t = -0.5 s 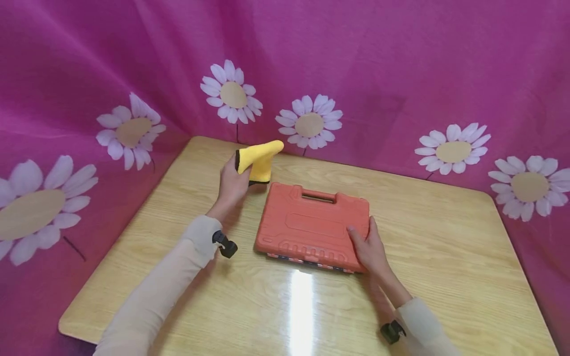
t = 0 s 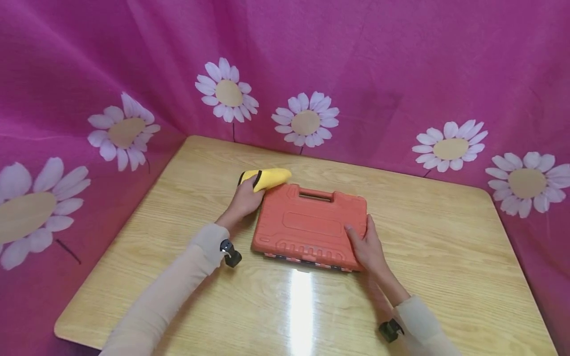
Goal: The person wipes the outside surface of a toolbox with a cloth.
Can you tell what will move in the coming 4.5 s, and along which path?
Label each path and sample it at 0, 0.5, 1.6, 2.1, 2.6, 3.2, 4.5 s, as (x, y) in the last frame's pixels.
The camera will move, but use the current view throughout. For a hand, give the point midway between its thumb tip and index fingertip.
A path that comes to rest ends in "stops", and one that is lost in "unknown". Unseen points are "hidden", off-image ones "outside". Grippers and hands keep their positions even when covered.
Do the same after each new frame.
yellow cloth with black trim: (264, 180) (262, 183) (254, 199) (250, 206) (248, 214) (245, 219) (264, 187)
left hand: (268, 181) (271, 189) (269, 205) (268, 213) (265, 222) (259, 224) (264, 187)

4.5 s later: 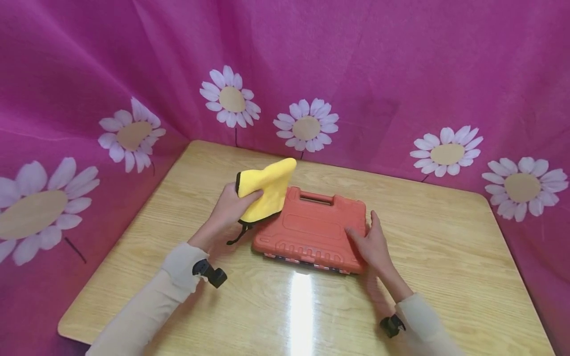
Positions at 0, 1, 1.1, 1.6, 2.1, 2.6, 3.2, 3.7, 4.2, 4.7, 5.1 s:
yellow cloth with black trim: (265, 189) (318, 221) (319, 224) (340, 219) (383, 206) (416, 215) (452, 236) (427, 255) stops
left hand: (266, 189) (310, 214) (312, 215) (314, 203) (318, 194) (323, 192) (321, 197) (319, 197) (316, 198) (319, 192) (322, 184)
right hand: (361, 216) (329, 215) (331, 218) (354, 212) (393, 205) (425, 212) (457, 236) (413, 259) (404, 264) stops

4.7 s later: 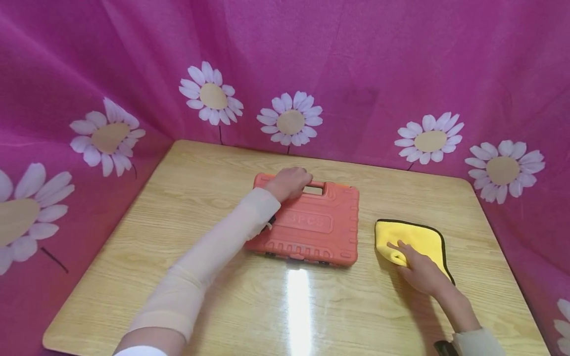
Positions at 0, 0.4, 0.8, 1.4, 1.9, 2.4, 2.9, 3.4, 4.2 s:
red and black plastic toolbox: (304, 220) (304, 214) (310, 212) (319, 207) (324, 201) (327, 201) (328, 206) (328, 210) (328, 227)
left hand: (307, 186) (308, 178) (314, 175) (323, 169) (330, 162) (332, 167) (333, 179) (341, 187) (337, 225)

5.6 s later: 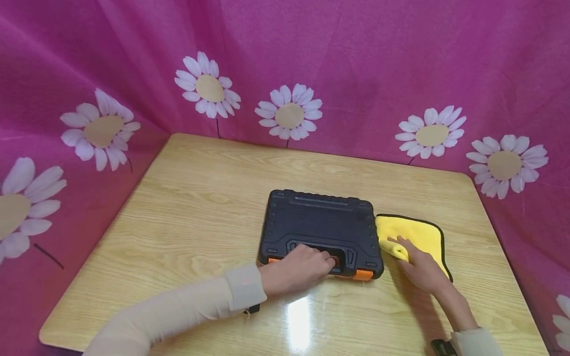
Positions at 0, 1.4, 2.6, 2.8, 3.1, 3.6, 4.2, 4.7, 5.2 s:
yellow cloth with black trim: (412, 240) (412, 241) (410, 228) (400, 225) (384, 217) (324, 199) (291, 206) (306, 206) (323, 207)
left hand: (329, 263) (292, 204) unknown
right hand: (393, 245) (394, 245) (398, 230) (398, 221) (382, 210) (319, 202) (270, 212) (284, 213) (300, 213)

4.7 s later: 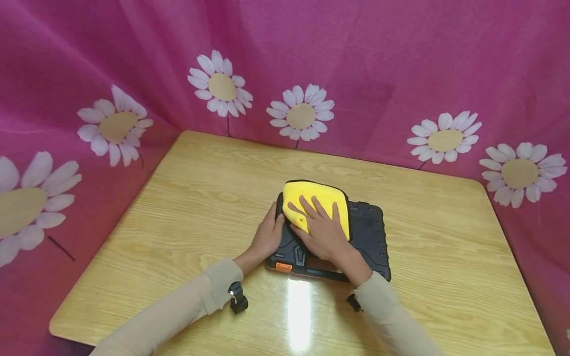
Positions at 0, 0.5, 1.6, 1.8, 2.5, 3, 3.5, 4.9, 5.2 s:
yellow cloth with black trim: (316, 208) (333, 210) (364, 216) (367, 218) (371, 226) (351, 224) (334, 222) (301, 231) (303, 232)
right hand: (293, 214) (310, 215) (338, 217) (341, 218) (342, 224) (325, 223) (311, 221) (277, 236) (281, 235)

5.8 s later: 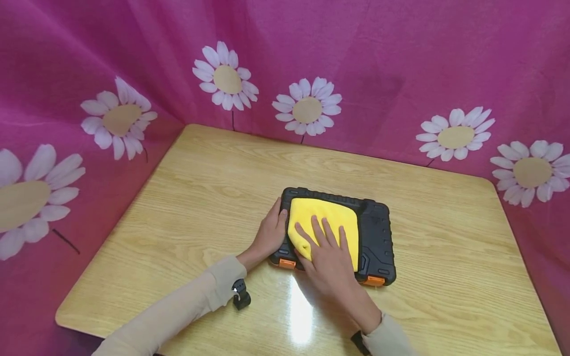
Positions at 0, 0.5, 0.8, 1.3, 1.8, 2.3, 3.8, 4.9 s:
yellow cloth with black trim: (323, 231) (340, 233) (352, 237) (370, 240) (375, 242) (344, 246) (324, 259) (356, 272)
right hand: (300, 237) (315, 238) (327, 238) (342, 240) (347, 241) (323, 245) (311, 277) (348, 291)

